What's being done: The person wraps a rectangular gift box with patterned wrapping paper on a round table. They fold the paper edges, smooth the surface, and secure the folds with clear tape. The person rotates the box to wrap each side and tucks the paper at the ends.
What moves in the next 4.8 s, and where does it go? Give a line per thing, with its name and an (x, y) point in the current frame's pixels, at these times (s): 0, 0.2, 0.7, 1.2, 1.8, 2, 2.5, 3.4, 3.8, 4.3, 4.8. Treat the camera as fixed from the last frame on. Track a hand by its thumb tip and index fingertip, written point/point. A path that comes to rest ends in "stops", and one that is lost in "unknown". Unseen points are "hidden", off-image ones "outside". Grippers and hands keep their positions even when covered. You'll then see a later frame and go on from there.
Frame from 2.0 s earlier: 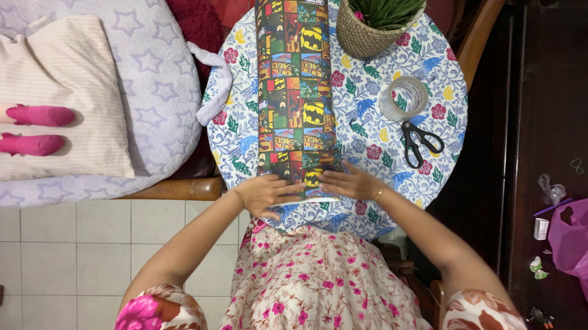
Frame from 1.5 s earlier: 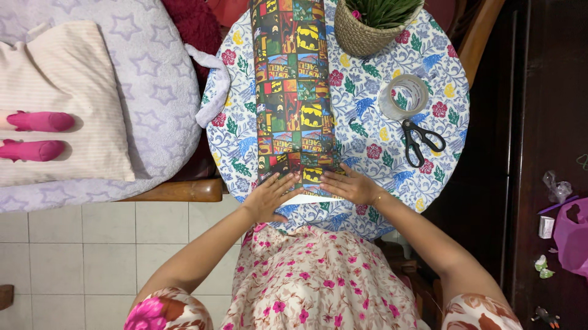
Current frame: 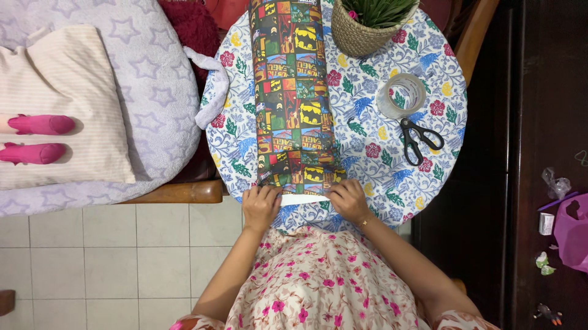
gift box in comic-print wrapping paper: (291, 96) (292, 95) (292, 96) (289, 96) (290, 98) (292, 98) (292, 98) (318, 148) (319, 158) (318, 145) (325, 141)
left hand: (279, 195)/(279, 190) (279, 196)/(275, 199) (302, 210)/(304, 206) (298, 201)/(298, 200) (307, 199)/(307, 196) (312, 206)/(314, 206) (310, 212)/(320, 213) (322, 179)/(295, 169) (290, 139)/(260, 126) (281, 115)/(275, 113) (280, 114)/(289, 121)
right hand: (330, 196)/(328, 194) (327, 206)/(332, 195) (331, 197)/(337, 202) (329, 203)/(334, 206) (340, 191)/(343, 183) (336, 177)/(346, 161) (341, 167)/(340, 161) (350, 149)/(354, 132) (304, 117)/(309, 83) (304, 106)/(301, 99) (305, 109)/(309, 112)

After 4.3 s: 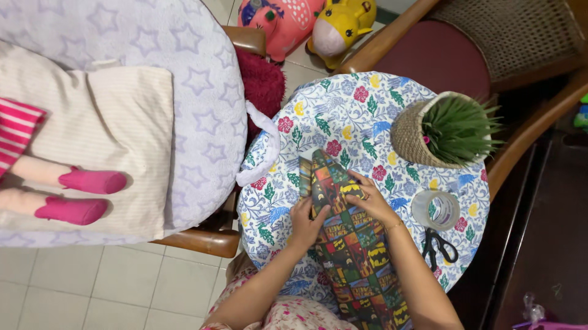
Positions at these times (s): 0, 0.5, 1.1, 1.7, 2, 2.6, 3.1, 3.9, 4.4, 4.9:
gift box in comic-print wrapping paper: (354, 249) (360, 247) (361, 249) (362, 248) (361, 246) (358, 241) (357, 239) (355, 236) (357, 240) (349, 237)
left hand: (327, 209)/(319, 201) (325, 206)/(329, 210) (320, 177)/(325, 182) (328, 157)/(322, 165) (323, 161)/(314, 154) (318, 198)/(310, 189) (321, 190)/(333, 196) (324, 181)/(325, 182) (318, 168)/(325, 176) (298, 169)/(301, 166)
right hand: (347, 199)/(344, 188) (346, 201)/(346, 199) (340, 194)/(344, 197) (349, 197)/(342, 197) (348, 200)/(338, 197) (339, 189)/(334, 192) (333, 173)/(332, 177) (332, 181)/(332, 191) (347, 213)/(345, 204) (338, 201)/(334, 194)

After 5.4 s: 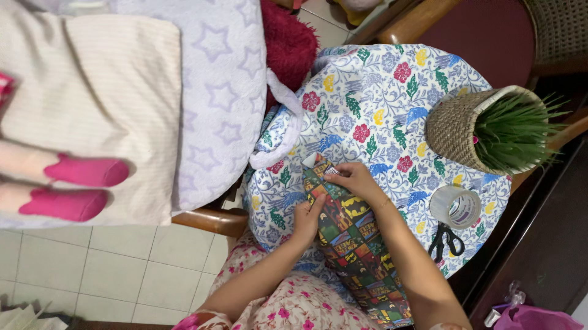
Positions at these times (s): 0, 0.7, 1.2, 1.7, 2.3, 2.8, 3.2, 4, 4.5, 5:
gift box in comic-print wrapping paper: (356, 246) (367, 260) (364, 263) (362, 255) (358, 254) (434, 275) outside outside outside outside
left hand: (323, 198)/(330, 205) (313, 185)/(312, 198) (320, 172)/(316, 169) (331, 242)/(309, 217) (335, 249)/(306, 226) outside/(400, 278) outside outside outside outside
right hand: (327, 177)/(331, 179) (325, 192)/(328, 178) (319, 185)/(333, 192) (357, 211)/(368, 196) (366, 229)/(373, 205) (443, 279)/(443, 257) outside/(427, 329) outside/(443, 311) outside outside

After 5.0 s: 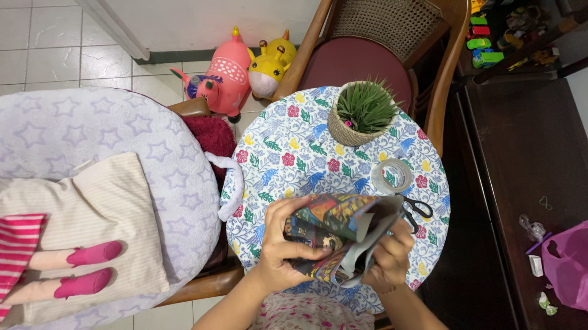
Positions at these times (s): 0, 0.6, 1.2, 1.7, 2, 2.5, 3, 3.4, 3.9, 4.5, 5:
gift box in comic-print wrapping paper: (336, 237) (329, 232) (332, 215) (332, 213) (330, 206) (336, 204) (337, 191) (339, 176) (337, 176) (338, 205) (344, 228)
left hand: (331, 263)/(325, 249) (331, 288)/(317, 216) (358, 184)/(350, 168) (352, 167)/(346, 155) (317, 260)/(287, 166) (314, 247)/(287, 171) (351, 227)/(327, 200) (349, 202)/(334, 199) (362, 217)/(353, 204) (363, 254)/(358, 258) (350, 292)/(359, 299)
right hand: (349, 251)/(369, 245) (339, 273)/(345, 255) (336, 258)/(347, 245) (345, 200)/(351, 190) (345, 194)/(349, 188) (336, 187)/(334, 170) (332, 169)/(330, 157) (340, 142)/(339, 141) (359, 133)/(349, 137) (389, 194)/(390, 166) (376, 201)/(371, 195)

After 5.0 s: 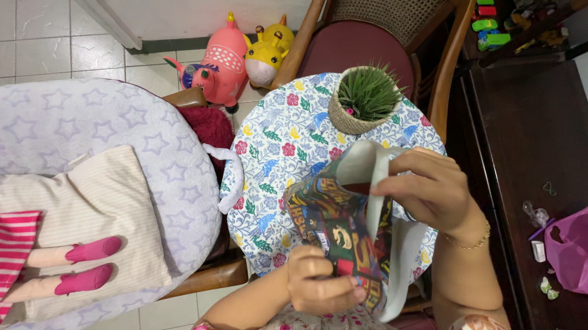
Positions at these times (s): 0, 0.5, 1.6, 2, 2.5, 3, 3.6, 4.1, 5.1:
gift box in comic-print wrapping paper: (345, 220) (345, 234) (337, 234) (337, 219) (333, 216) (352, 208) (345, 200) (336, 205) (347, 191)
left hand: (354, 284)/(362, 291) (347, 293)/(348, 303) (327, 287)/(323, 290) (323, 232)/(274, 186) (322, 237)/(281, 191) (322, 247)/(356, 202) (332, 246)/(270, 155) (314, 239)/(253, 170) (337, 204)/(326, 183)
right hand: (378, 191)/(373, 186) (345, 192)/(354, 183) (341, 183)/(311, 172) (398, 192)/(389, 194) (393, 250)/(355, 225) (417, 258)/(396, 211) (435, 234)/(435, 224) (381, 208)/(390, 169) (362, 243)/(352, 237)

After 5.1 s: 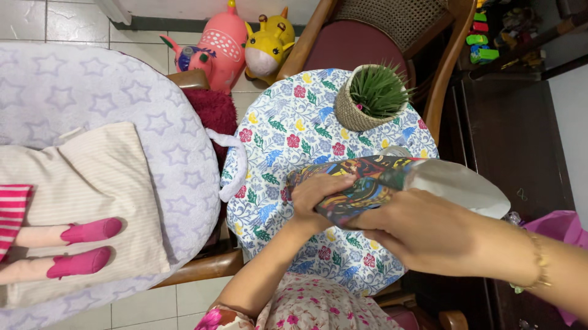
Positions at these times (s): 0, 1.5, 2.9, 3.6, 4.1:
gift box in comic-print wrapping paper: (367, 188) (360, 196) (365, 189) (358, 201) (353, 191)
left hand: (355, 201)/(347, 179) (310, 229)/(314, 207) (326, 231)/(313, 181) (320, 199)/(326, 164) (324, 222)/(310, 176)
right hand: (381, 241)/(370, 235) (408, 203)/(410, 198) (363, 271)/(345, 239) (378, 225)/(408, 228) (372, 213)/(360, 222)

